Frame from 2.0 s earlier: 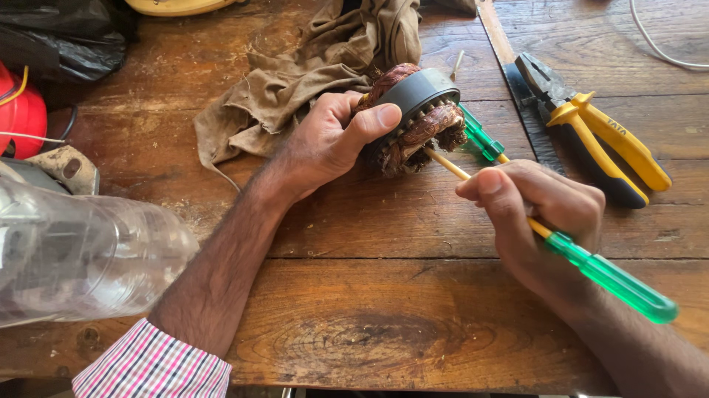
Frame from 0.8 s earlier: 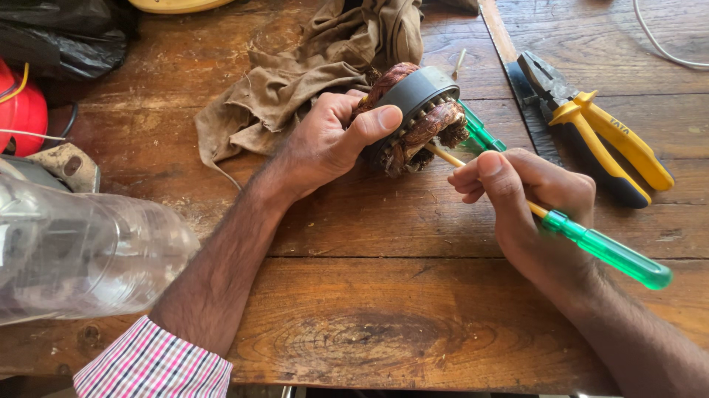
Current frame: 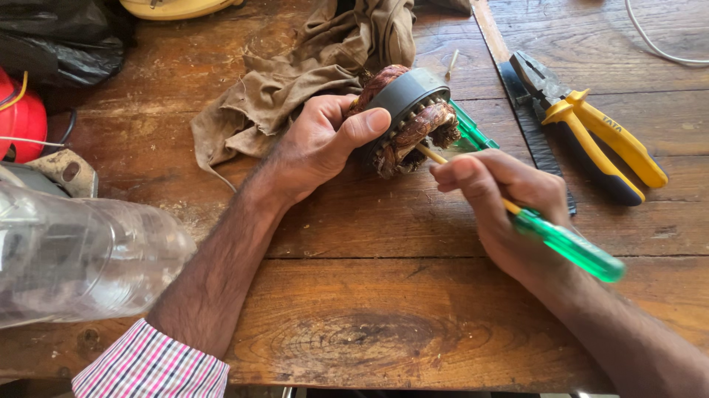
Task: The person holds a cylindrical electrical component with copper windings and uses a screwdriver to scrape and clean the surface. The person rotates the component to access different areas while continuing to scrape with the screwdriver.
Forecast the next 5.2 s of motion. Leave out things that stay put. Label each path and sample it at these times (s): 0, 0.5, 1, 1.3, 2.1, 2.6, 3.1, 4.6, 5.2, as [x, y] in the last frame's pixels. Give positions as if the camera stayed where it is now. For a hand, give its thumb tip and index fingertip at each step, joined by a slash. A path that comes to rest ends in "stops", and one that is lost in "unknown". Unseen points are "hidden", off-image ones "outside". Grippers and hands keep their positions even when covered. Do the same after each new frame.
green-handled screwdriver with yellow shaft: [525, 217] [530, 235] [538, 239] [588, 194] [522, 229] [515, 210] [524, 216] [551, 219] [523, 221]
left hand: [378, 120]/[397, 129] [381, 116]/[395, 130] [383, 118]/[390, 132] [375, 121]/[394, 127] [361, 110]/[392, 122] [362, 112]/[396, 114] [358, 113]/[396, 118] [360, 99]/[393, 130] [343, 89]/[375, 111]
right hand: [459, 164]/[444, 169] [464, 171]/[458, 178] [470, 176]/[461, 182] [515, 137]/[482, 163] [456, 175]/[450, 182] [446, 161]/[438, 164] [460, 163]/[448, 172] [479, 153]/[463, 181] [459, 163]/[445, 174]

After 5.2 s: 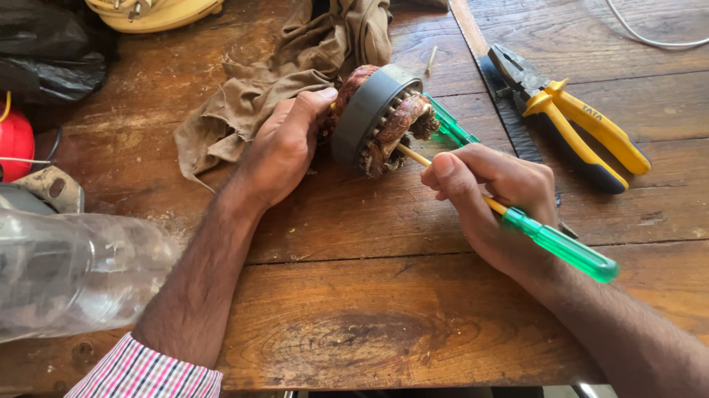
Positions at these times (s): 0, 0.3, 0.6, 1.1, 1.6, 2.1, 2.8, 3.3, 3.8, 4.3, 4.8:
green-handled screwdriver with yellow shaft: [510, 214] [510, 205] [516, 200] [516, 195] [492, 203] [518, 231] [491, 234] [491, 237] [557, 237] [527, 235] [548, 222]
left hand: [325, 91]/[360, 111] [323, 89]/[363, 105] [324, 87]/[368, 102] [381, 176]/[378, 137] [369, 170]/[377, 115] [331, 106]/[351, 130] [356, 106]/[360, 77] [338, 86]/[339, 66] [385, 157]/[356, 65] [396, 183]/[363, 81] [402, 177]/[367, 78]
right hand: [442, 160]/[431, 171] [445, 152]/[429, 172] [448, 148]/[430, 171] [450, 150]/[429, 169] [424, 161]/[417, 163] [443, 169]/[446, 175] [418, 181]/[426, 180] [423, 181]/[428, 185] [480, 155]/[464, 183] [450, 171]/[449, 174] [468, 156]/[459, 175]

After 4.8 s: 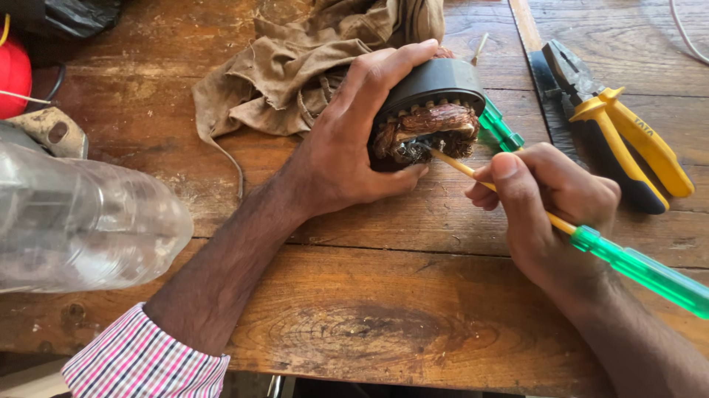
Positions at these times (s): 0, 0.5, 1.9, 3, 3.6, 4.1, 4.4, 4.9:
motor stator with copper windings: [430, 111] [415, 117] [423, 117] [438, 111] stops
green-handled screwdriver with yellow shaft: [578, 234] [536, 244] [629, 179] [596, 193] [593, 213] [607, 186] [603, 181] [581, 175]
left hand: [427, 169]/[416, 57] [413, 173]/[419, 51] [426, 175]/[423, 52] [437, 163]/[424, 56] [435, 163]/[424, 56] [439, 161]/[427, 56] [434, 163]/[426, 57] [434, 168]/[427, 48]
right hand: [504, 155]/[487, 175] [474, 179]/[460, 187] [511, 170]/[500, 157] [501, 170]/[534, 161] [530, 149]/[506, 165] [554, 128]/[515, 152] [555, 130]/[520, 148] [549, 128]/[516, 146]

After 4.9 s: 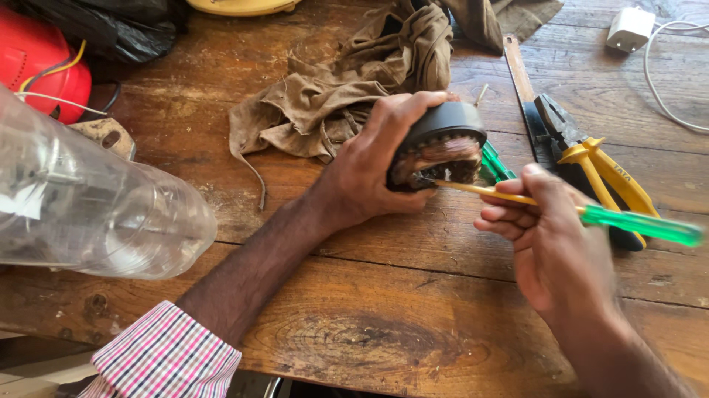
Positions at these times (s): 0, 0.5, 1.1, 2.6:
motor stator with copper windings: [439, 143] [440, 144] [448, 142] [453, 142]
green-handled screwdriver with yellow shaft: [571, 211] [579, 241] [539, 274] [471, 298]
left hand: [436, 196]/[435, 91] [438, 200]/[434, 97] [453, 199]/[445, 98] [455, 210]/[462, 123]
right hand: [541, 167]/[512, 182] [535, 180]/[506, 203] [481, 208]/[484, 214] [433, 244]/[449, 247]

